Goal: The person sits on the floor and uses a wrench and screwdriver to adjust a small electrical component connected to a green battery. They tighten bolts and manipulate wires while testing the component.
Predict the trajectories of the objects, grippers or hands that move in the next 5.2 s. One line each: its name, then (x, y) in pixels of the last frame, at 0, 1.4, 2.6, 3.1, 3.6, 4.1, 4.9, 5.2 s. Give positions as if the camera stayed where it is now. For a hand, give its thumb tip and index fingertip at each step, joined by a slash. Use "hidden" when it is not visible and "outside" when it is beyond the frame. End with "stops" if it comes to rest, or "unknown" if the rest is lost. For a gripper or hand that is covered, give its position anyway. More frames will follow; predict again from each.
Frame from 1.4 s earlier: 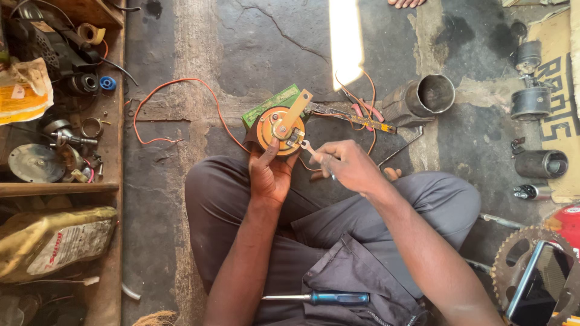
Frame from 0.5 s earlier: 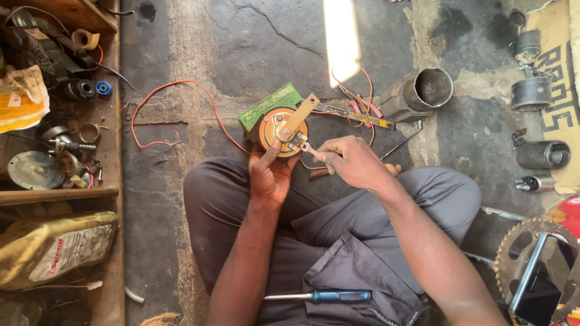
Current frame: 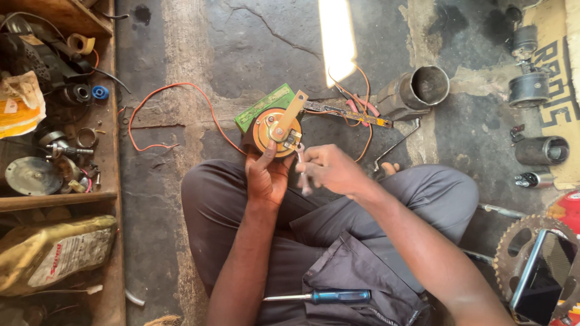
round brass horn with bracket: (277, 132) (282, 133) (280, 132) (276, 131) (298, 140) (276, 131) (292, 134) (292, 136)
small silver wrench: (303, 169) (318, 154) (306, 169) (316, 159) (334, 171) (306, 166) (323, 159) (323, 161)
left hand: (273, 143)/(265, 125) (277, 143)/(270, 127) (274, 143)/(271, 128) (268, 141)/(263, 125) (291, 145)/(291, 131) (270, 141)/(268, 127) (283, 141)/(280, 125) (286, 145)/(282, 129)
right hand: (298, 167)/(296, 172) (320, 155)/(316, 155) (301, 163)/(301, 172) (316, 157)/(312, 163) (330, 170)/(325, 171) (302, 161)/(298, 166) (322, 159)/(320, 165) (324, 160)/(327, 170)

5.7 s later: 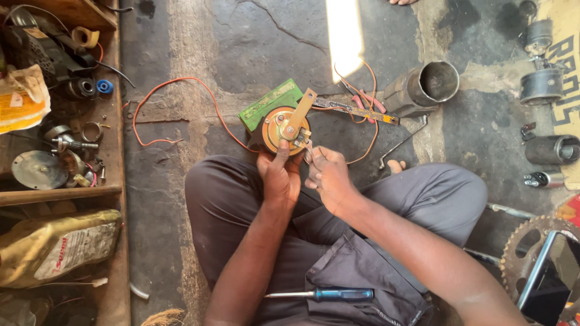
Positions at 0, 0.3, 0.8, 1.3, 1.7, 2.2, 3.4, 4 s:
round brass horn with bracket: (285, 130) (279, 129) (289, 132) (292, 135) (290, 134) (290, 133) (287, 130) (332, 137)
small silver wrench: (311, 158) (314, 159) (320, 156) (319, 158) (317, 154) (318, 151) (323, 146) (304, 157)
left hand: (284, 140)/(279, 129) (274, 140)/(269, 126) (277, 141)/(277, 122) (281, 136)/(283, 127) (280, 137)/(279, 128) (281, 138)/(282, 131) (280, 143)/(276, 122) (312, 159)/(307, 129)
right hand: (314, 148)/(309, 160) (315, 152)/(310, 163) (320, 151)/(320, 160) (316, 152)/(318, 167) (317, 149)/(317, 163) (318, 146)/(316, 162) (311, 144)/(313, 153) (351, 127)/(341, 131)

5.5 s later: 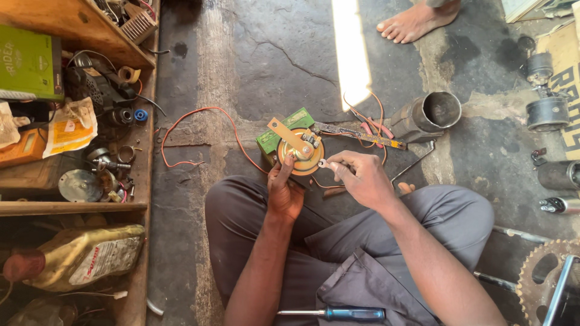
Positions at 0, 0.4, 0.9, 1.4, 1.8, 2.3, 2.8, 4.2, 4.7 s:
small silver wrench: (336, 169) (336, 171) (318, 184) (336, 167) (335, 172) (338, 170) (326, 188) (339, 190) (333, 198)
left hand: (289, 157)/(297, 150) (292, 156)/(299, 149) (292, 160)/(295, 150) (288, 158)/(294, 150) (290, 157)/(298, 150) (287, 159)/(294, 151) (295, 160)/(299, 152) (315, 169)/(290, 139) (321, 172)/(291, 139)
right hand: (334, 164)/(328, 161) (331, 169)/(327, 165) (320, 170)/(316, 175) (332, 165)/(328, 164) (329, 172)/(326, 172) (332, 168)/(332, 171) (323, 174)/(321, 177) (327, 176)/(327, 181) (321, 180)/(320, 184)

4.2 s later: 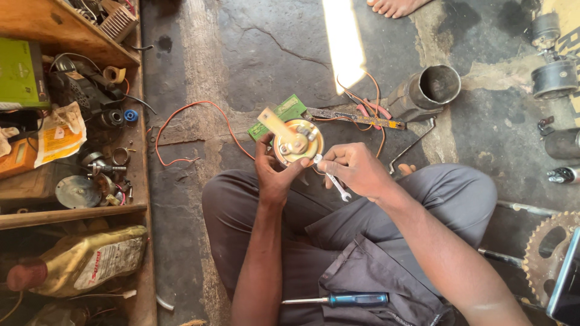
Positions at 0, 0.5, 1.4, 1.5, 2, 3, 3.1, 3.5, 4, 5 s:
round brass horn with bracket: (298, 143) (295, 145) (278, 154) (279, 155) (292, 163) (305, 165) stops
small silver wrench: (333, 178) (327, 187) (263, 175) (263, 174) (271, 185) (291, 172) (291, 170) (290, 173) (284, 171) (289, 161)
blue-handled screwdriver: (336, 300) (336, 300) (337, 312) (345, 296) (353, 202) (353, 191) (353, 189) (351, 203) (350, 200) (348, 199)
left hand: (307, 159)/(280, 130) (313, 162)/(281, 129) (259, 150)/(280, 138) (259, 149)/(282, 137) (274, 155)/(301, 149) (292, 152)/(308, 152) (291, 150)/(309, 151) (292, 152)/(310, 151) (289, 150)/(306, 154) (293, 147)/(312, 151)
right hand: (320, 165)/(320, 170) (314, 169)/(314, 174) (350, 311)/(344, 299) (359, 311)/(357, 292) (362, 221)/(359, 189) (370, 202)/(347, 185) (370, 204)/(347, 186) (360, 219)/(357, 200) (362, 214)/(358, 202) (355, 215)/(358, 196)

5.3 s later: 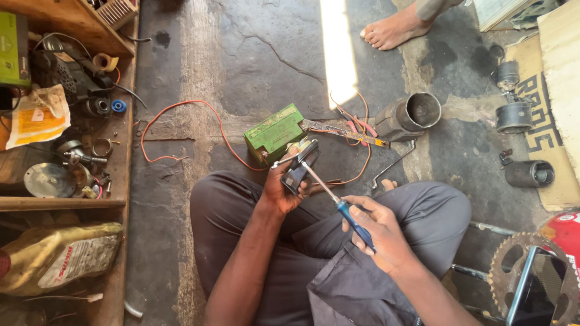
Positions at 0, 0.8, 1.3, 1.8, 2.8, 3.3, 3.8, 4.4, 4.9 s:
round brass horn with bracket: (299, 164) (297, 162) (295, 162) (296, 162) (290, 147) (292, 148) (297, 141) (326, 156) (335, 171)
small silver wrench: (286, 159) (284, 162) (282, 158) (285, 159) (317, 177) (326, 177) (330, 158) (356, 146) (354, 143)
blue-handled screwdriver: (340, 204) (335, 205) (330, 201) (333, 201) (345, 181) (341, 195) stops
left hand: (291, 149)/(304, 153) (289, 149)/(302, 155) (288, 147)/(300, 151) (290, 147)/(301, 154) (301, 155)/(284, 133) (306, 157)/(283, 132) (298, 154)/(278, 131) (306, 160)/(318, 157) (305, 164)/(324, 163)
right hand: (353, 211)/(343, 203) (342, 220)/(338, 206) (336, 215)/(341, 198) (341, 215)/(338, 199) (360, 177)/(352, 171) (341, 154)/(333, 156) (331, 157)/(325, 165) (341, 152)/(344, 143) (340, 155)/(340, 148)

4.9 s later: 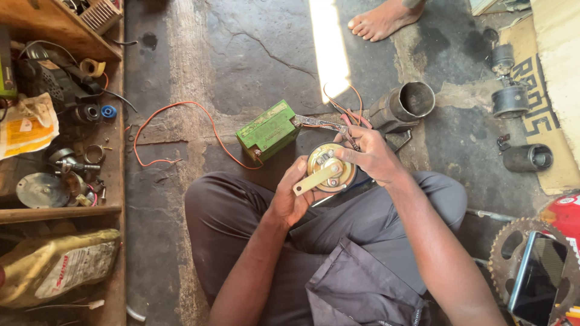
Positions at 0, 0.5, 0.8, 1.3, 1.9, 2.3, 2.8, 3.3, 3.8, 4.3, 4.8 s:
round brass horn with bracket: (332, 168) (328, 160) (326, 156) (310, 145) (294, 140) (294, 140) (296, 140) (298, 141) stops
small silver wrench: (350, 138) (351, 136) (354, 128) (349, 132) (329, 171) (324, 180) (329, 165) (325, 174) (333, 160) stops
left hand: (301, 161)/(320, 160) (313, 167)/(318, 153) (313, 170)/(316, 150) (297, 160)/(291, 133) (284, 155)/(273, 131) (286, 156)/(273, 130) (287, 155)/(273, 130) (289, 157)/(277, 131) (290, 158)/(279, 135) stops
right hand: (336, 151)/(335, 144) (332, 146)/(337, 139) (340, 134)/(339, 132) (359, 137)/(353, 125) (327, 168)/(325, 165) (320, 177)/(316, 174) (327, 165)/(325, 162) (323, 171)/(323, 168) (319, 158)/(324, 148) (325, 156)/(328, 153) (321, 160)/(328, 154)

